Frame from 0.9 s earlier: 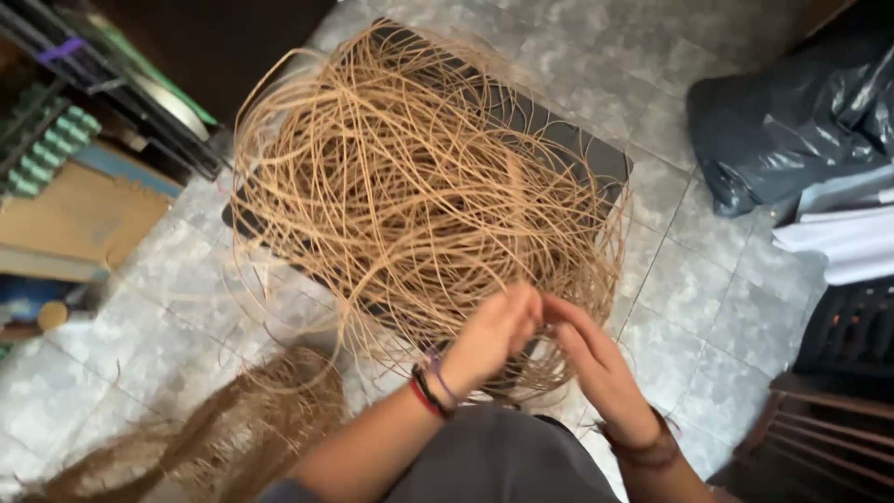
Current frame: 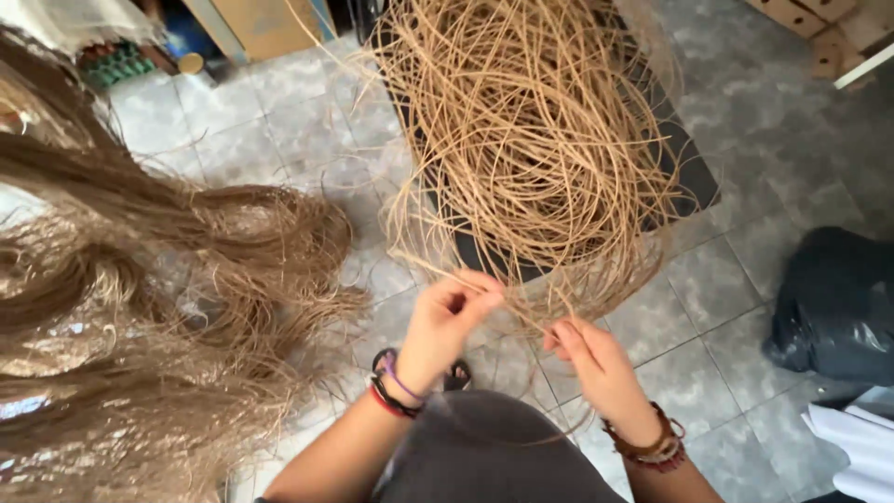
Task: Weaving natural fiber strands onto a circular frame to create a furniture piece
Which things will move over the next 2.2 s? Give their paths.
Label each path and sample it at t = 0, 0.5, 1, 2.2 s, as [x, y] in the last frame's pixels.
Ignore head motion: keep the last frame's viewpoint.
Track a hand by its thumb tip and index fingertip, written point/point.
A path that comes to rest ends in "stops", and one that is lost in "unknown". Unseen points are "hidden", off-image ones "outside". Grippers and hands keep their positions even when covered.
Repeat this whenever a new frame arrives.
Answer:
small bunch of tan fiber strands: [520, 313] [507, 344] [465, 363] [455, 354]
left hand: [500, 298]/[491, 310] [493, 347]/[495, 351] [415, 345]/[420, 365] [371, 313]/[399, 338]
right hand: [559, 327]/[543, 344] [530, 346]/[514, 334] [530, 378]/[516, 362] [531, 377]/[536, 384]

